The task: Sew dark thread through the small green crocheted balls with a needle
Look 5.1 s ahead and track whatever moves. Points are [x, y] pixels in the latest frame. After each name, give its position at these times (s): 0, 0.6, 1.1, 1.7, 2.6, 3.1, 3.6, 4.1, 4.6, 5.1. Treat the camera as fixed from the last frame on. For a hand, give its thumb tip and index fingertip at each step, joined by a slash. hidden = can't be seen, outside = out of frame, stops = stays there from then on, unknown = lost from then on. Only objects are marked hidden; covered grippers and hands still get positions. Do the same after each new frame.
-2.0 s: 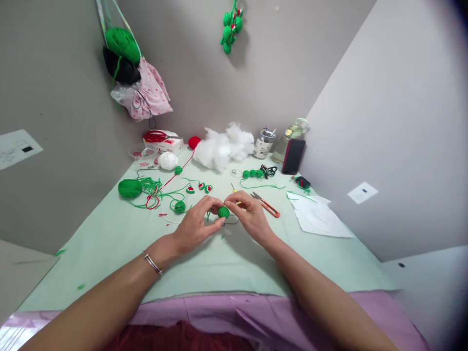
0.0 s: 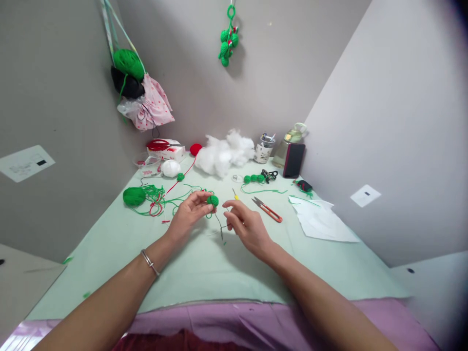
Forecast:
small green crocheted ball: [214, 201] [215, 202] [217, 206] [217, 210] [221, 219] [223, 218] [219, 216] [220, 217] [220, 215] [217, 209]
needle with dark thread: [219, 222] [219, 212] [219, 213] [220, 216] [264, 189] [280, 180] [225, 216] [225, 216] [225, 216] [223, 212]
left hand: [213, 205]/[211, 198] [216, 208]/[212, 200] [218, 208]/[213, 205] [220, 215]/[215, 210] [218, 227]/[224, 219] [223, 226]/[223, 217] [222, 222]/[215, 217] [217, 223]/[216, 219] [219, 223]/[216, 215] [217, 214]/[217, 205]
right hand: [226, 213]/[222, 211] [221, 216]/[224, 224] [221, 216]/[222, 222] [221, 215]/[227, 217] [274, 177]/[277, 182] [282, 178]/[284, 178] [227, 217]/[226, 220] [228, 221]/[228, 221] [229, 219]/[229, 220] [225, 216]/[224, 218]

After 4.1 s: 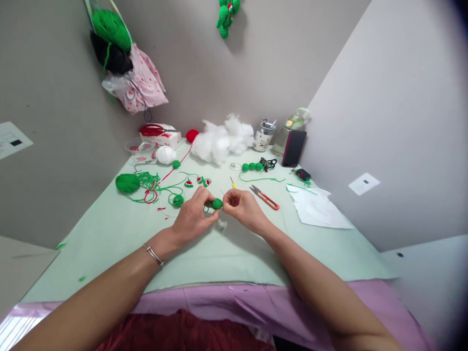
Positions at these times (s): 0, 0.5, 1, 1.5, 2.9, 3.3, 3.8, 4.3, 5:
small green crocheted ball: [217, 204] [217, 202] [214, 195] [215, 198] [211, 191] [212, 195] [217, 202] [211, 193] [217, 203]
needle with dark thread: [222, 203] [223, 203] [220, 199] [226, 192] [219, 199] [221, 197] [222, 203] [217, 202] [223, 204]
left hand: [214, 210]/[213, 205] [216, 209]/[212, 201] [214, 201]/[214, 191] [215, 200]/[215, 194] [214, 197]/[209, 186] [217, 202]/[211, 192] [220, 208]/[217, 200] [213, 195]/[212, 188] [217, 210]/[220, 201]
right hand: [225, 207]/[225, 208] [226, 206]/[226, 207] [222, 202]/[221, 204] [233, 190]/[229, 194] [225, 203]/[224, 206] [225, 200]/[223, 202] [225, 207]/[226, 208] [219, 209]/[217, 206] [225, 200]/[224, 203]

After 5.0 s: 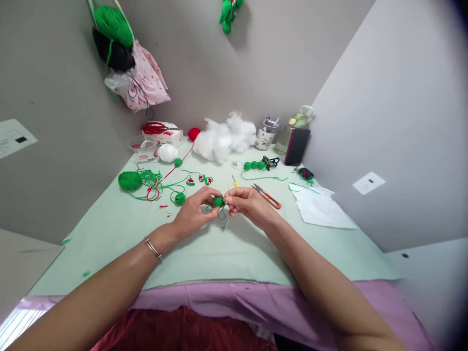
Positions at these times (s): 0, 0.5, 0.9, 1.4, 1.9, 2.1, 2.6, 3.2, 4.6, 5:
small green crocheted ball: [219, 201] [212, 190] [213, 190] [213, 191] [214, 193] [215, 194] [218, 200] [224, 209] [219, 198] [218, 197]
needle with dark thread: [224, 202] [226, 199] [219, 200] [218, 200] [218, 200] [218, 202] [223, 201] [253, 187] [227, 199] [226, 199]
left hand: [218, 208]/[221, 199] [214, 193]/[214, 185] [216, 196]/[212, 186] [217, 198]/[212, 187] [217, 198]/[211, 190] [219, 200]/[212, 192] [221, 207]/[220, 198] [225, 217]/[228, 207] [221, 204]/[220, 194] [221, 204]/[218, 193]
right hand: [226, 199]/[225, 201] [230, 192]/[226, 192] [219, 205]/[223, 209] [218, 205]/[223, 209] [216, 203]/[220, 207] [216, 202]/[221, 205] [222, 198]/[225, 200] [256, 172]/[258, 177] [230, 198]/[228, 201] [230, 199]/[227, 203]

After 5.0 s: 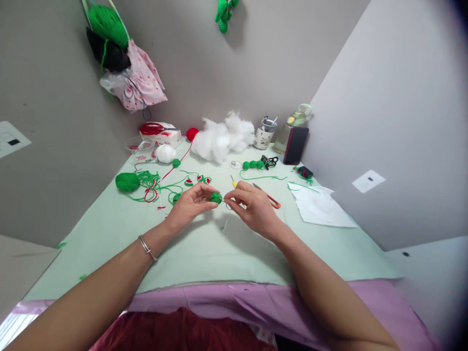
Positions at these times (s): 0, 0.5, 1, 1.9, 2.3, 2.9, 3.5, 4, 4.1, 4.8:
small green crocheted ball: [216, 198] [216, 199] [217, 198] [213, 196] [215, 199] [223, 212] [218, 199] [214, 193] stops
needle with dark thread: [224, 199] [223, 199] [223, 200] [219, 202] [220, 204] [241, 191] [244, 177] [224, 196] [223, 196] [220, 199]
left hand: [219, 205]/[216, 194] [219, 206]/[216, 196] [220, 206]/[214, 196] [218, 202]/[210, 194] [219, 205]/[216, 198] [225, 218]/[227, 208] [220, 206]/[221, 196] [216, 198]/[214, 189] [216, 198]/[214, 190] [217, 201]/[208, 190]
right hand: [228, 199]/[226, 203] [227, 200]/[225, 205] [223, 199]/[226, 203] [221, 204]/[221, 206] [219, 200]/[225, 200] [246, 176]/[248, 182] [249, 178]/[249, 179] [230, 197]/[226, 200] [230, 197]/[226, 201] [226, 201]/[223, 206]

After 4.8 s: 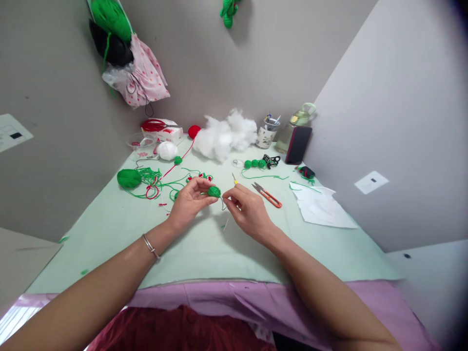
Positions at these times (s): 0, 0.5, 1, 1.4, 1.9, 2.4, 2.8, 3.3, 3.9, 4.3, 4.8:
small green crocheted ball: [214, 192] [214, 192] [216, 194] [214, 194] [215, 195] [221, 205] [219, 203] [216, 196] [215, 196] stops
needle with dark thread: [222, 197] [222, 197] [223, 199] [221, 201] [221, 200] [224, 198] [279, 171] [227, 191] [224, 198] [222, 198] [220, 198]
left hand: [219, 199]/[210, 188] [219, 198]/[211, 187] [221, 201]/[210, 191] [221, 200]/[212, 192] [221, 203]/[214, 195] [223, 210]/[223, 204] [221, 210]/[224, 201] [220, 202]/[218, 192] [219, 203]/[216, 193] [221, 204]/[215, 194] [220, 200]/[212, 190]
right hand: [228, 199]/[225, 204] [223, 198]/[223, 201] [222, 198]/[226, 202] [222, 200]/[226, 199] [224, 199]/[229, 198] [228, 195]/[227, 198] [280, 161]/[285, 168] [233, 193]/[231, 196] [231, 201]/[228, 207] [225, 200]/[223, 203] [222, 198]/[223, 201]

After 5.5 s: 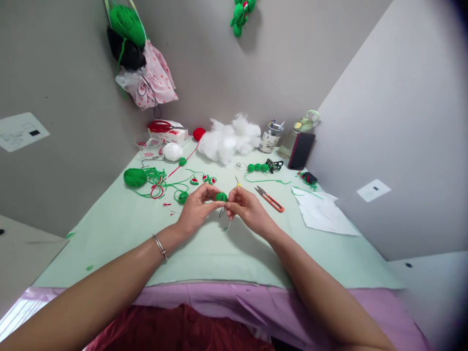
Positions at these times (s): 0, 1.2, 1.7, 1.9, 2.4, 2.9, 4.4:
small green crocheted ball: [222, 198] [231, 212] [231, 216] [228, 212] [217, 195] [219, 197] [223, 205]
needle with dark thread: [224, 205] [244, 194] [262, 189] [258, 190] [226, 206] [228, 203] hidden
orange thread snips: [271, 200] [271, 200] [271, 200] [268, 197] [263, 192] [247, 197] hidden
left hand: [226, 202]/[218, 196] [233, 216]/[234, 204] [231, 213]/[234, 214] [228, 208]/[232, 208] [218, 192]/[223, 190] [223, 204]/[226, 189] [227, 211]/[231, 196]
right hand: [224, 203]/[232, 203] [252, 178]/[254, 182] [262, 175]/[267, 180] [258, 178]/[263, 182] [265, 193]/[265, 192] [246, 189]/[240, 198] [231, 203]/[235, 213]

